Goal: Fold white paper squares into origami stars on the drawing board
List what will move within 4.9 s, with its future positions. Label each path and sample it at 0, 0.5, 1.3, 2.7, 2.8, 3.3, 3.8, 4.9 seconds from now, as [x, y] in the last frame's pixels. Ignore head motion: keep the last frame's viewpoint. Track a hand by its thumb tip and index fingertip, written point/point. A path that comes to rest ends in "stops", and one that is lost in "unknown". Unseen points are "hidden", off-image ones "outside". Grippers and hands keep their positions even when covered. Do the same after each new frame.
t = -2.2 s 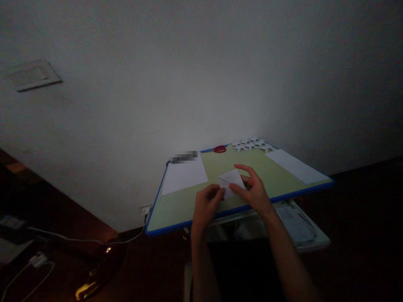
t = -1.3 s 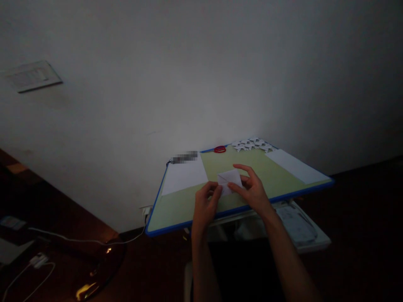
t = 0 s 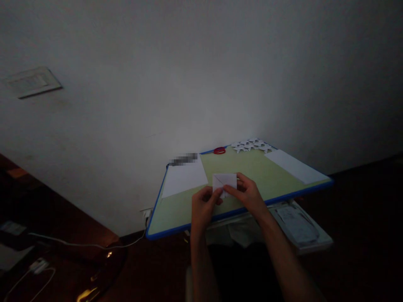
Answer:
folded white origami paper: [224, 183] [225, 186] [223, 184] [216, 190] [218, 191] [220, 192] [221, 192] [218, 191]
left hand: [222, 189]/[221, 197] [220, 187]/[219, 194] [218, 185]/[217, 191] [224, 190]/[218, 183] [227, 192]/[220, 184] [226, 191]/[223, 185] [227, 193]/[224, 185] [222, 190]/[219, 184]
right hand: [224, 189]/[227, 183] [222, 191]/[226, 186] [220, 196]/[222, 174] [224, 185]/[226, 184] [224, 185]/[226, 184] [226, 187]/[226, 184] [228, 186]/[227, 185] [227, 186]/[224, 187]

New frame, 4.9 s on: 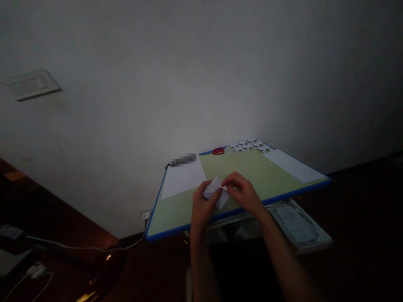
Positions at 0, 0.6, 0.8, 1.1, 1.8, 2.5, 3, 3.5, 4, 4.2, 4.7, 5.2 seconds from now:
folded white origami paper: [217, 191] [216, 189] [222, 193] [225, 196] [225, 195] [225, 195] [226, 191] [226, 192] [228, 192] stops
left hand: [221, 190]/[218, 184] [222, 189]/[215, 183] [222, 188]/[215, 178] [222, 189]/[221, 183] [220, 187]/[217, 189] [219, 185]/[218, 187] [222, 180]/[221, 183] [223, 181]/[221, 184] [225, 182]/[223, 184] [226, 183]/[224, 185] [230, 184]/[225, 180] [234, 188]/[231, 189]
right hand: [226, 186]/[223, 187] [223, 185]/[222, 180] [226, 183]/[221, 182] [223, 185]/[221, 181] [223, 186]/[221, 180] [223, 188]/[220, 181] [225, 185]/[223, 181] [226, 185]/[224, 182] [227, 183]/[226, 182] [228, 182]/[229, 184] [233, 181]/[232, 184] [236, 180]/[236, 183]

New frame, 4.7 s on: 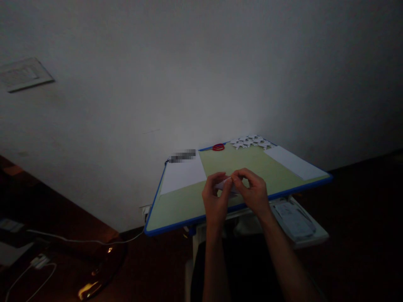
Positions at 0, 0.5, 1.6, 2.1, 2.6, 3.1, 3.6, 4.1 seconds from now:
left hand: [231, 181]/[226, 176] [234, 184]/[232, 186] [230, 185]/[229, 185] [230, 183]/[228, 187] [232, 183]/[230, 182] stops

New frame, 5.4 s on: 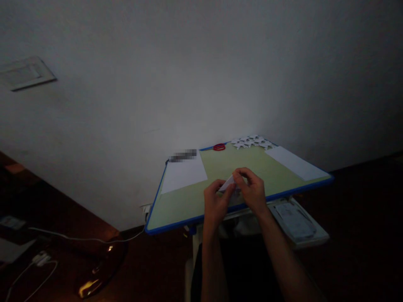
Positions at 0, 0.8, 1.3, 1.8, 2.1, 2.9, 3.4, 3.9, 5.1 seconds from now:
folded white origami paper: [231, 185] [232, 190] [232, 194] [232, 194] [231, 187] [233, 189] [232, 192] [233, 190] [232, 185]

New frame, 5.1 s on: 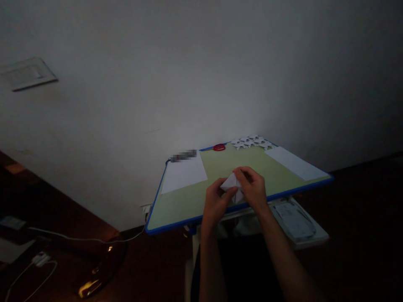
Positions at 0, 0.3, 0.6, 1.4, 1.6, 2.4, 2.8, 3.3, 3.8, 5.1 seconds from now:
folded white origami paper: [233, 185] [232, 185] [232, 186] [232, 188] [232, 189] [232, 189] [231, 189] [232, 190] [231, 193] [222, 183]
left hand: [238, 188]/[235, 183] [236, 187]/[232, 184] [235, 187]/[231, 184] [229, 181]/[230, 185] [225, 181]/[228, 188] [227, 183]/[229, 185] [224, 182]/[227, 186] [229, 180]/[228, 180] [228, 181]/[227, 182] [216, 176]/[211, 174]
right hand: [236, 171]/[234, 173] [235, 171]/[234, 174] [235, 172]/[233, 175] [234, 173]/[233, 175] [233, 174]/[232, 177] [232, 173]/[231, 177] [231, 174]/[230, 178] [232, 174]/[231, 178] [229, 177]/[228, 181] [229, 179]/[227, 174]

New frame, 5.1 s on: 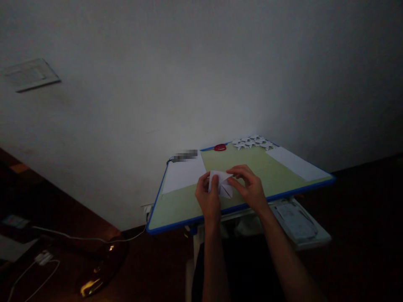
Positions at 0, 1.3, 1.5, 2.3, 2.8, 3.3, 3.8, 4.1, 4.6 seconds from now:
folded white origami paper: [222, 183] [225, 184] [225, 185] [228, 189] [225, 190] [226, 191] [225, 189] stops
left hand: [216, 176]/[211, 174] [223, 178]/[221, 177] [222, 178]/[219, 175] [225, 179]/[223, 175] [221, 178]/[218, 174] [223, 178]/[220, 176] stops

